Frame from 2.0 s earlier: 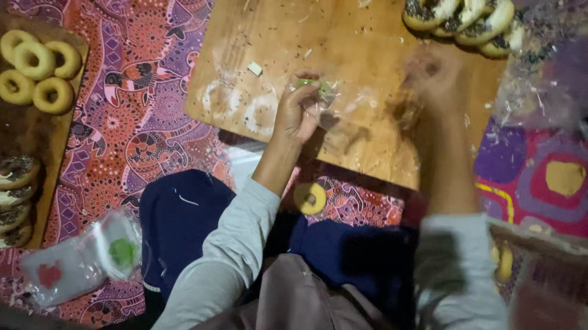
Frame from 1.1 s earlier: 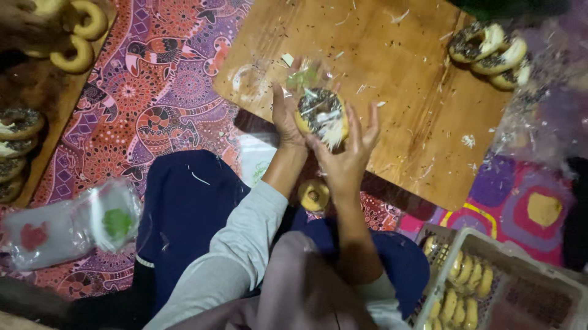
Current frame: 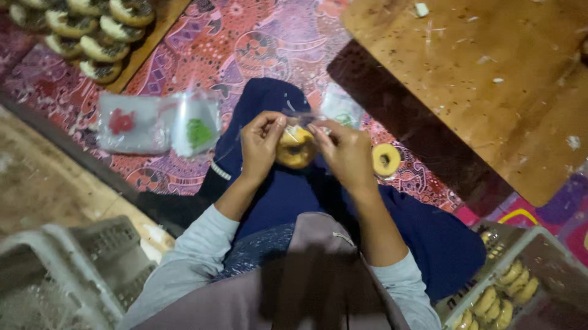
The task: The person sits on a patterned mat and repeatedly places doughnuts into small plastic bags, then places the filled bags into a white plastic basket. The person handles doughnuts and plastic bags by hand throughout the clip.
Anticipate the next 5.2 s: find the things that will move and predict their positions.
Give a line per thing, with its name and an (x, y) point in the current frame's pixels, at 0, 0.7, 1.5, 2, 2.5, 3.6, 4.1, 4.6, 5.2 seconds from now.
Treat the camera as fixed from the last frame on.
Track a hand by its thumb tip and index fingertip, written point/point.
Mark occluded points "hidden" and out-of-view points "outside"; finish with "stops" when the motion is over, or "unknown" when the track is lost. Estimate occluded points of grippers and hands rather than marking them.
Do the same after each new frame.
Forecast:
sprinkled doughnut with white topping: (295, 147) (282, 149) (296, 117) (371, 146) (383, 147) (399, 159) stops
sprinkled doughnut with white topping: hidden hidden hidden hidden hidden hidden hidden outside (482, 61)
clear bag with green logo: (296, 138) (285, 138) (296, 117) (370, 146) (382, 149) (399, 159) stops
clear bag with green logo: hidden hidden hidden hidden hidden (388, 113) (461, 77) (447, 21) (466, 52)
left hand: (285, 121)/(290, 120) (275, 127)/(278, 119) (273, 121)/(274, 130) (349, 144)/(343, 144) (378, 142)/(370, 140) (365, 101)/(370, 79) (470, 70)/(470, 56) outside/(457, 0) (433, 32)/(471, 28)
right hand: (311, 137)/(314, 127) (333, 148)/(326, 134) (331, 118)/(329, 129) (384, 141)/(374, 141) (417, 157)/(409, 153) (392, 132)/(402, 122) (452, 105)/(459, 93) (574, 62)/outside (450, 85)/(510, 56)

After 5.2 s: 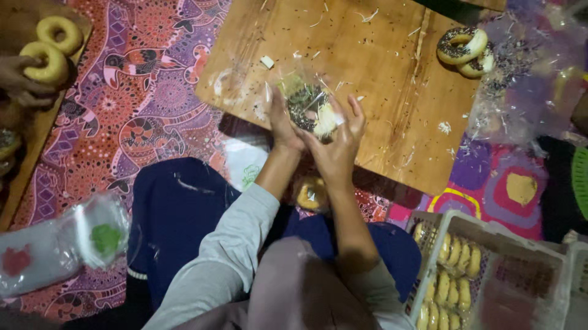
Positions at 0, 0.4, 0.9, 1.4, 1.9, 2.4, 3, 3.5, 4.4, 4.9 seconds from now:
sprinkled doughnut with white topping: (312, 110) (283, 136) (169, 255) (168, 244) (174, 234) (190, 240) (191, 246) (179, 231) (317, 192) (317, 192)
clear bag with green logo: (306, 99) (282, 134) (169, 236) (168, 234) (174, 230) (190, 235) (189, 238) (180, 230) (317, 192) (317, 192)
clear bag with green logo: hidden hidden hidden hidden hidden hidden hidden hidden (271, 171) (278, 151)
left hand: (272, 89)/(307, 73) (302, 205)/(288, 155) (165, 218)/(172, 214) (159, 220)/(166, 213) (170, 226)/(173, 218) (185, 232)/(188, 225) (155, 227)/(178, 219) (158, 231)/(157, 245) (262, 171)/(264, 166) (282, 169)/(283, 160)
right hand: (304, 132)/(335, 98) (287, 162)/(308, 122) (170, 237)/(171, 233) (234, 176)/(230, 163) (228, 173)/(221, 152) (224, 192)/(215, 169) (216, 213)/(200, 217) (232, 211)/(242, 217) (278, 164)/(287, 155) (283, 165)/(285, 142)

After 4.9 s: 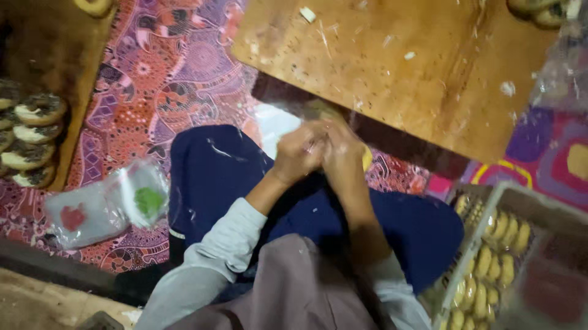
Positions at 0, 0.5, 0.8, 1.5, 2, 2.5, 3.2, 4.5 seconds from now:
sprinkled doughnut with white topping: (531, 5) (531, 5) outside (347, 95) (278, 140) (216, 221) (209, 210) (223, 191)
clear bag with green logo: (319, 117) (350, 87) (332, 60) (344, 87) (277, 137) (215, 213) (207, 200) (223, 186)
left hand: (323, 137)/(325, 127) (333, 69)/(331, 64) (310, 41)/(323, 38) (320, 81)/(346, 68) (301, 190)/(297, 171) (207, 190)/(214, 184) (192, 204)/(184, 185) (197, 189)/(201, 200)
right hand: (325, 132)/(328, 107) (463, 59)/(481, 48) (500, 23)/outside (339, 119)/(373, 78) (291, 166)/(295, 126) (214, 209)/(205, 202) (257, 197)/(250, 181) (251, 182)/(254, 183)

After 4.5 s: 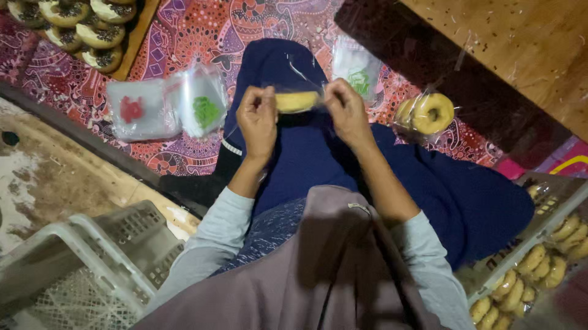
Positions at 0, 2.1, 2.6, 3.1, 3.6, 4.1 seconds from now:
clear bag with green logo: hidden hidden hidden (367, 50) (492, 126) (532, 82)
bunch of bagged doughnuts: (407, 114) (454, 124) outside (577, 278) stops
left hand: (273, 91)/(273, 105) (445, 124)/(434, 113) (365, 60)/(370, 36) (355, 57)/(355, 57) (473, 146)/(503, 135) (509, 117)/(521, 107)
right hand: (325, 102)/(327, 104) (470, 145)/(505, 136) outside (542, 261)/(576, 268) (487, 136)/(499, 120) (525, 107)/(550, 79)

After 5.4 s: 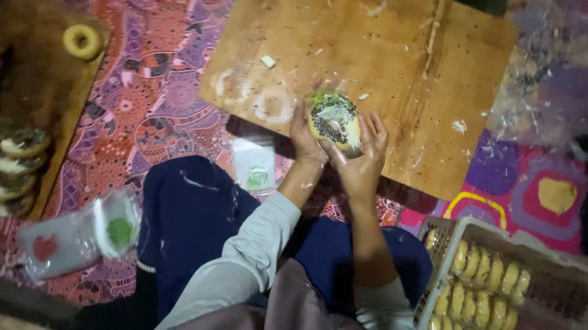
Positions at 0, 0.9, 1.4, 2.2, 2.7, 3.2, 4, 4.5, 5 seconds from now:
sprinkled doughnut with white topping: (334, 121) (195, 230) (196, 228) (199, 226) (239, 207) (309, 203) stops
clear bag with green logo: (331, 112) (194, 224) (193, 227) (200, 223) (239, 207) (309, 203) stops
large wooden board: (358, 82) (358, 82) (358, 82) (358, 82) (358, 82) (343, 85) (566, 69) outside (466, 37)
left hand: (297, 103)/(319, 86) (176, 214)/(183, 208) (187, 226)/(190, 218) (175, 219)/(182, 220) (216, 216)/(214, 218) (229, 102)/(234, 96) unknown
right hand: (327, 141)/(360, 114) (211, 215)/(214, 203) (196, 216)/(182, 203) (218, 200)/(218, 206) (252, 200)/(256, 193) (364, 181)/(390, 170) (559, 153)/(573, 132) (469, 123)/(476, 130) (554, 189)/(533, 176)

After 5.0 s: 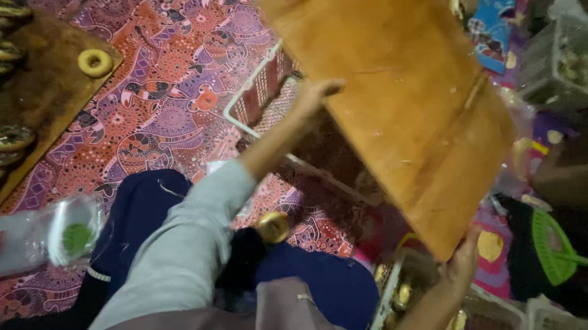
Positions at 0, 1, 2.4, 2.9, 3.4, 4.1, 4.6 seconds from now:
large wooden board: (400, 101) (208, 21) outside hidden hidden hidden hidden
empty white plastic basket: (285, 119) (285, 119) (285, 119) (285, 119) (301, 95) (145, 78) (185, 80)
thin stack of clear bags with green logos: (218, 170) (218, 170) (218, 170) (218, 170) (218, 170) (218, 170) (226, 183)
left hand: (336, 86)/(338, 85) (200, 94)/(203, 78) (198, 115)/(199, 112) (187, 122)/(167, 104) (251, 123)/(249, 128) (181, 111)/(177, 108) (213, 122)/(203, 117)
right hand: (472, 226)/(460, 217) (271, 97)/(269, 92) outside (210, 138)/(212, 145) (334, 183)/(328, 182) (268, 229)/(291, 209) (238, 195)/(249, 189)

